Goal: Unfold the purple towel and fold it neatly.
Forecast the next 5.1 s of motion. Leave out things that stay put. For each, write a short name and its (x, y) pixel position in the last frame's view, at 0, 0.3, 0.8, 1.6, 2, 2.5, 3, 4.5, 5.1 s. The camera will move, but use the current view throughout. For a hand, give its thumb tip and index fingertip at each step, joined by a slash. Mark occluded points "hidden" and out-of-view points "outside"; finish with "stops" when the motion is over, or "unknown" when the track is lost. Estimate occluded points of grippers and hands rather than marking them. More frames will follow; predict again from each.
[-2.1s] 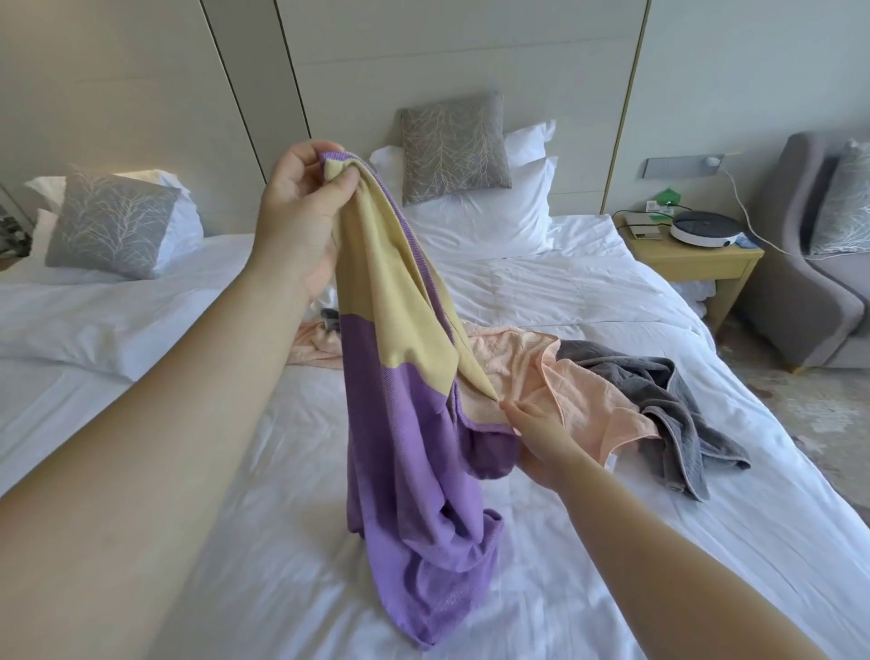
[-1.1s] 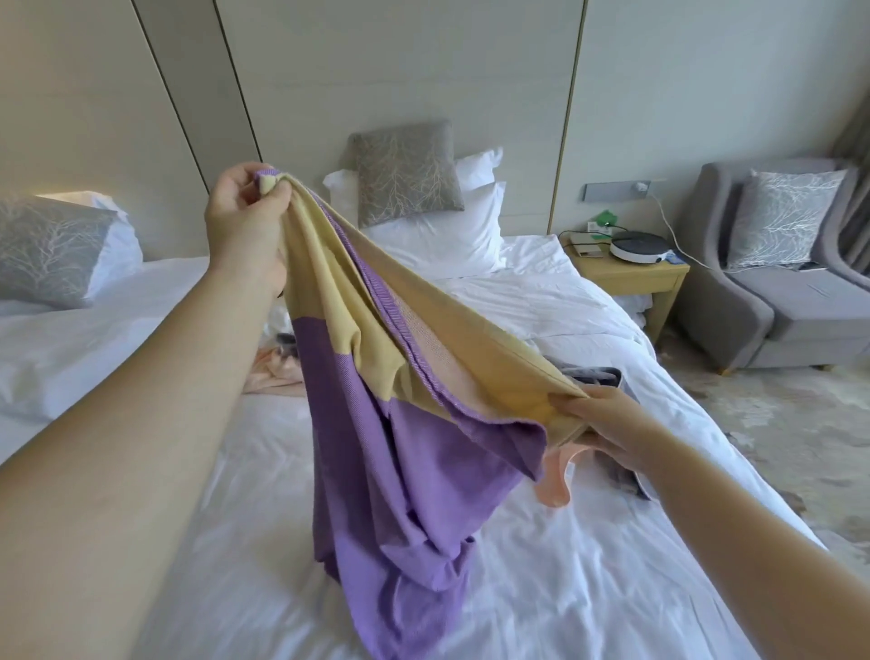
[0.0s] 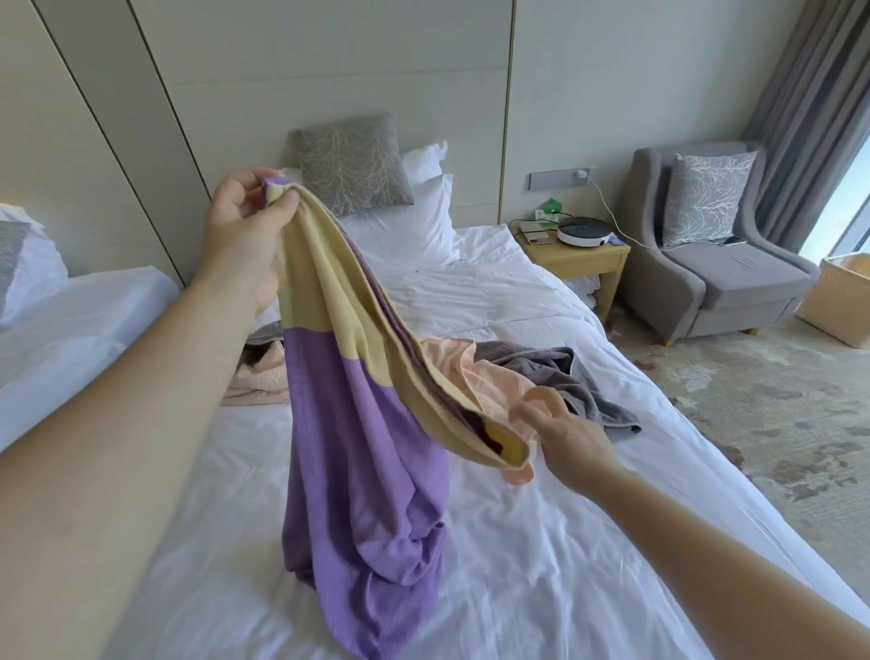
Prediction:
purple towel with yellow band: (370, 422) (353, 412) (357, 413) (343, 411) (354, 475) (343, 496) (346, 482) (346, 465) (348, 457)
left hand: (295, 198)/(280, 182) (303, 176)/(289, 153) (303, 169)/(288, 145) (227, 164)/(209, 139) (241, 291)/(228, 278) (234, 323)/(223, 310) (187, 311)/(174, 301) (143, 314)/(126, 305) (134, 286)/(114, 273)
right hand: (541, 441)/(510, 421) (462, 438)/(440, 426) (422, 436)/(438, 389) (460, 463)/(455, 436) (483, 458)/(479, 452) (483, 481)/(476, 473) (519, 477)/(514, 444) (531, 393)/(538, 376) (555, 361)/(540, 369)

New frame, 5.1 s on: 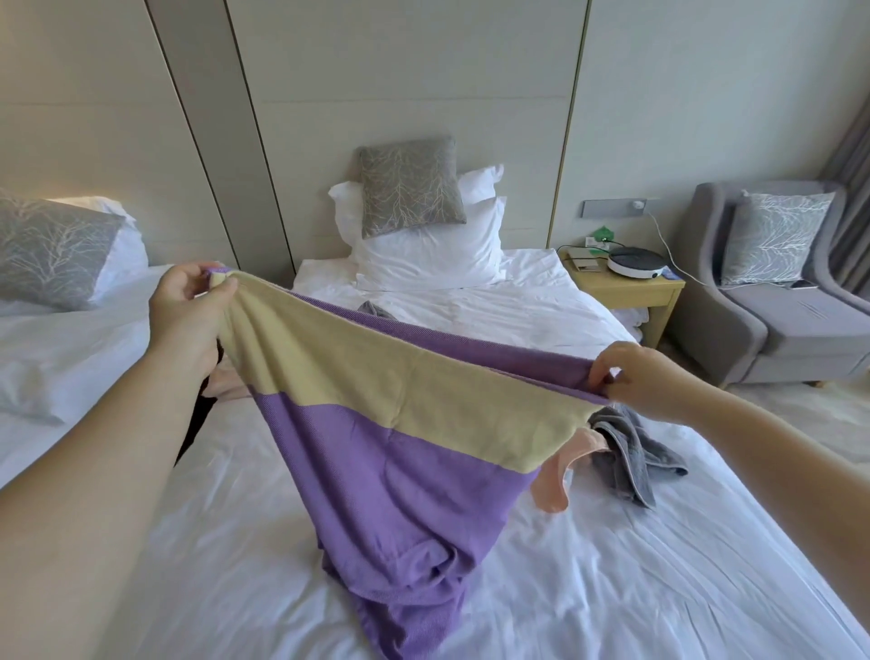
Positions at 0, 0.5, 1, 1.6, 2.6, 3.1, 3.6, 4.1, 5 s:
purple towel with yellow band: (401, 456) (400, 453) (402, 441) (397, 457) (401, 439) (424, 373) (430, 362) (421, 316) (415, 435)
left hand: (232, 279)/(219, 266) (301, 230)/(294, 212) (241, 229)/(227, 213) (215, 255)/(205, 242) (173, 244)/(160, 233) (141, 103)/(119, 79) (188, 112)/(181, 89) (254, 125)/(243, 108) (220, 460)/(222, 442)
right hand: (609, 388)/(593, 395) (585, 468)/(596, 484) (571, 415)/(573, 412) (553, 387)/(512, 383) (577, 334)/(588, 340) (639, 150)/(654, 132) (639, 116)/(639, 117) (566, 139)/(568, 122) (609, 445)/(602, 442)

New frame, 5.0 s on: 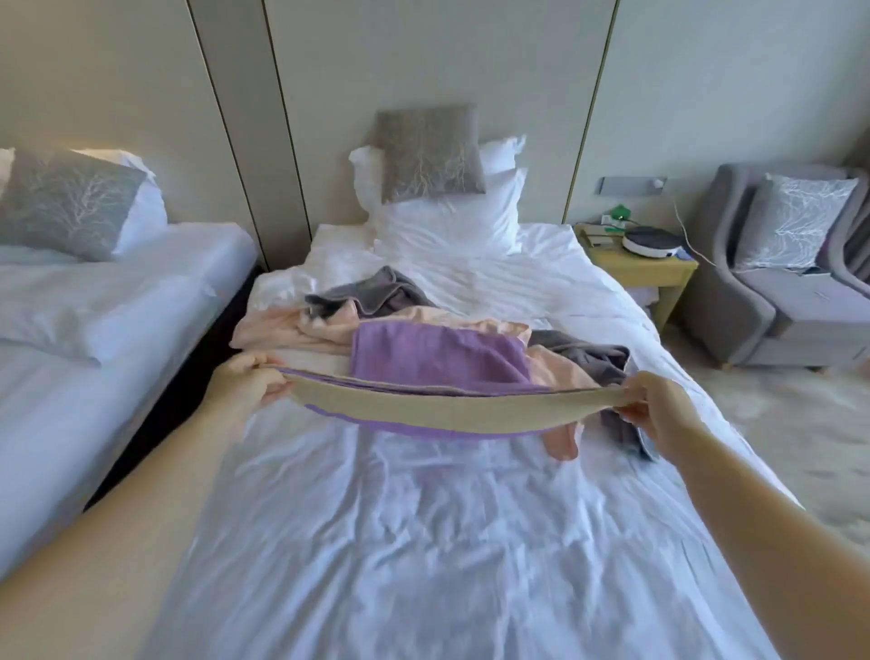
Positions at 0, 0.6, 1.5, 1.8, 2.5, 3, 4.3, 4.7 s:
purple towel with yellow band: (442, 381) (438, 543) (439, 572) (438, 569) (442, 570) (442, 570) (447, 521) (443, 520)
left hand: (278, 381)/(282, 364) outside outside outside (397, 570)/(385, 535) (413, 501)/(405, 476) (408, 396)/(395, 395) (383, 403)/(384, 403)
right hand: (631, 385)/(625, 381) outside outside outside (470, 564)/(482, 527) (456, 505)/(464, 476) (493, 411)/(503, 418) (496, 430)/(491, 416)

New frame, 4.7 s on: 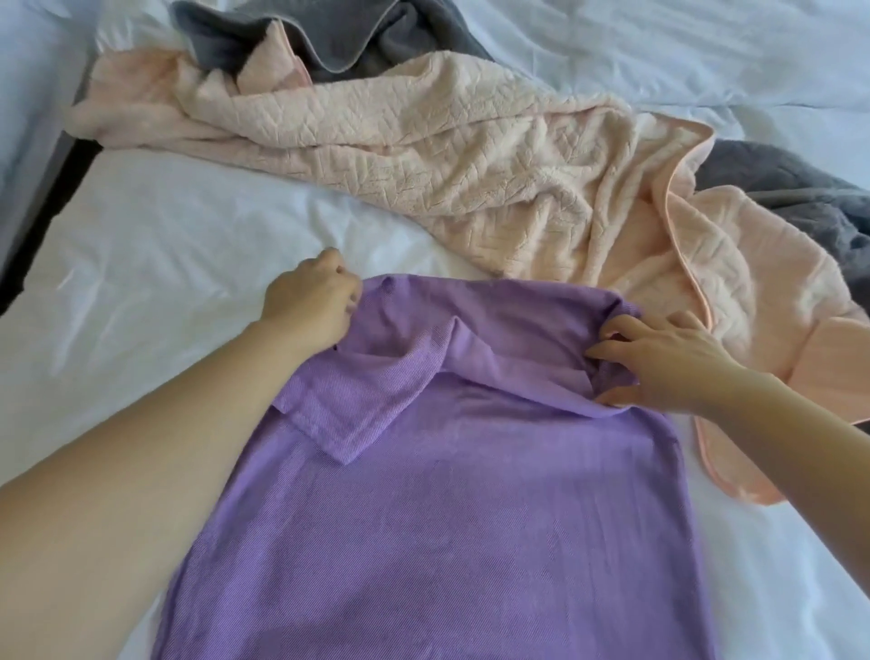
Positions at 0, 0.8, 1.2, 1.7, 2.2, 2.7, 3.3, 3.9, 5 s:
purple towel with yellow band: (455, 510) (456, 495) (458, 499) (459, 509) (460, 496) (452, 490) (451, 469) (453, 495) (453, 495)
left hand: (349, 305)/(351, 305) (268, 274)/(282, 257) (313, 320)/(305, 292) (392, 444)/(366, 374) (288, 272)/(283, 273) (303, 311)/(295, 290) (271, 242)/(270, 244) (359, 420)/(359, 374) outside
right hand: (590, 395)/(579, 350) (590, 330)/(589, 312) (647, 300)/(643, 290) (591, 355)/(581, 313) (650, 306)/(666, 309) (665, 287)/(662, 283) (667, 255)/(684, 266) (532, 447)/(553, 396) outside

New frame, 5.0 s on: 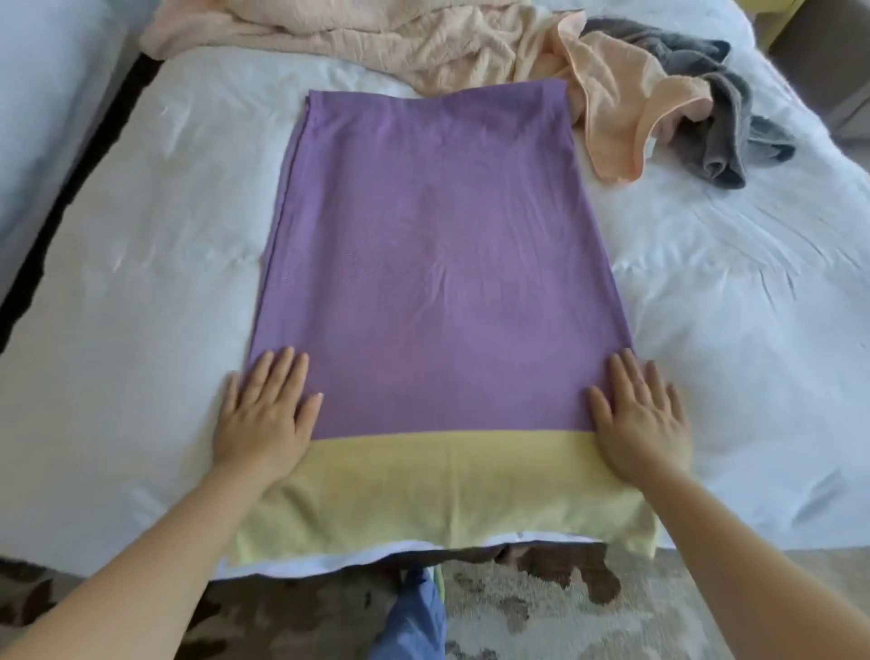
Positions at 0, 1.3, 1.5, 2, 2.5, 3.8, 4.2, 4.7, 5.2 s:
purple towel with yellow band: (443, 313) (443, 306) (445, 272) (448, 250) (445, 227) (439, 181) (439, 181) (441, 192) (447, 315)
left hand: (317, 397)/(299, 359) (227, 519)/(255, 484) (203, 379)/(196, 344) (304, 169)/(286, 128) (306, 64)/(299, 67) (331, 207)/(320, 192) (375, 271)/(362, 236) (258, 271)/(286, 234) (226, 435)/(255, 387)
right hand: (592, 387)/(618, 354) (664, 505)/(673, 476) (716, 367)/(717, 349) (608, 155)/(604, 144) (571, 69)/(570, 59) (556, 211)/(580, 195) (493, 267)/(510, 231) (604, 279)/(581, 251) (660, 453)/(630, 407)

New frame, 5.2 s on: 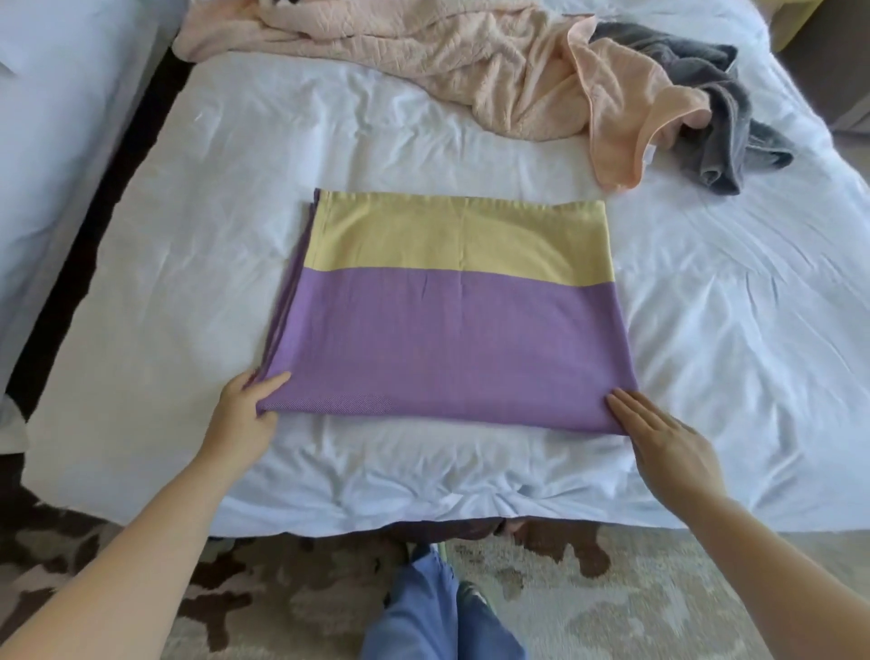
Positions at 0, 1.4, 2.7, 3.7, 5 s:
purple towel with yellow band: (453, 313) (541, 317) (546, 323) (533, 323) (547, 345)
left hand: (260, 414)/(283, 373) (462, 410)/(472, 365) (506, 210)/(490, 199) (509, 243)/(511, 217) (490, 378)/(445, 345)
right hand: (638, 440)/(614, 399) (601, 381)/(622, 363) (572, 218)/(592, 199) (560, 254)/(578, 227) (624, 391)/(661, 367)

